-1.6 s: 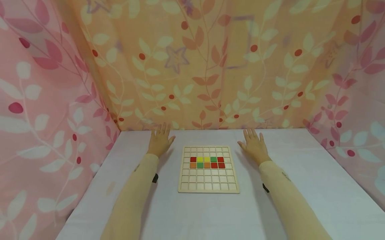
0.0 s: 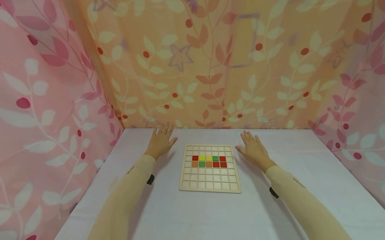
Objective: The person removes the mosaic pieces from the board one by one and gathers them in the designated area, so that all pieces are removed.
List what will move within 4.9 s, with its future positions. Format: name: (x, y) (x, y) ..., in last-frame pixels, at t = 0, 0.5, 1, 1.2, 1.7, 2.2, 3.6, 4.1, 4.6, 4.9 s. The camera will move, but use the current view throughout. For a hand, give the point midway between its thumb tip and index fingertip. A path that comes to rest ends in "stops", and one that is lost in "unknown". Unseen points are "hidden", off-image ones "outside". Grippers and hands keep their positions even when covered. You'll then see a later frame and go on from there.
left hand: (174, 131) (175, 133) (177, 137) (176, 139) (180, 142) (180, 145) (181, 154) (182, 156) (183, 159) (184, 161)
right hand: (239, 141) (237, 145) (235, 148) (235, 149) (233, 151) (231, 151) (227, 157) stops

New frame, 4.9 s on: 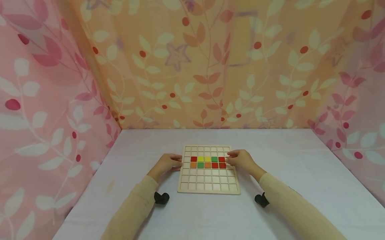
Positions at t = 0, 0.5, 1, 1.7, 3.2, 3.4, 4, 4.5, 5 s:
red square mosaic tile: (221, 159) (221, 159) (221, 159) (221, 160) (222, 159) (222, 159) (228, 157) (237, 155) (244, 155)
right hand: (226, 158) (225, 158) (223, 158) (223, 159) (223, 157) (223, 158) (230, 155) (238, 153) (245, 154)

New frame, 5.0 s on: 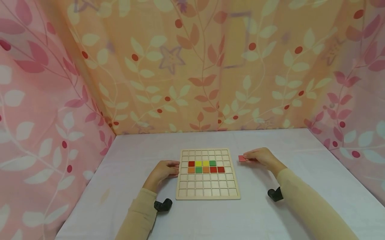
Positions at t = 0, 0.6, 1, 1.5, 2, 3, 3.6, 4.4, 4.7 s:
right hand: (243, 156) (246, 159) (246, 159) (245, 159) (246, 159) (238, 155) (226, 158) (218, 160) (216, 160)

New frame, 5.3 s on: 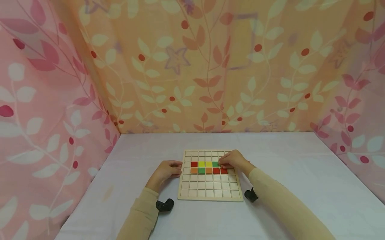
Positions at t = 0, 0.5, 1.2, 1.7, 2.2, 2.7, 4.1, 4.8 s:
green square mosaic tile: (215, 164) (215, 164) (215, 164) (216, 164) (215, 164) (216, 163) (245, 160) (256, 161)
right hand: (218, 162) (217, 162) (217, 162) (217, 162) (216, 162) (217, 161) (246, 158) (257, 160)

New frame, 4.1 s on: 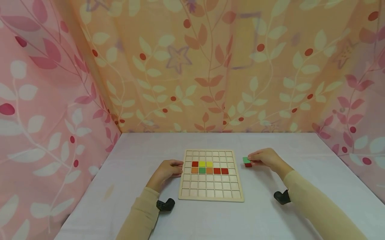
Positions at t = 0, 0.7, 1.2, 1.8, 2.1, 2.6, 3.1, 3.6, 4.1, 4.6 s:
green square mosaic tile: (247, 160) (257, 161) stops
right hand: (248, 158) (258, 160) (260, 162) (260, 162) (260, 162) (261, 162) (262, 162) (261, 160) (243, 156) (228, 156)

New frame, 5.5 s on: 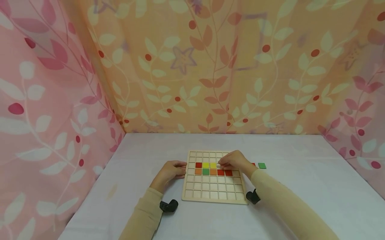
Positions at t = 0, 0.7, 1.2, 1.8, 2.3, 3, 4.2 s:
yellow square mosaic tile: (213, 165) (213, 165) (213, 165) (212, 166) (212, 165) (217, 164) (237, 160)
right hand: (218, 163) (215, 165) (214, 165) (214, 163) (214, 163) (218, 162) (239, 158)

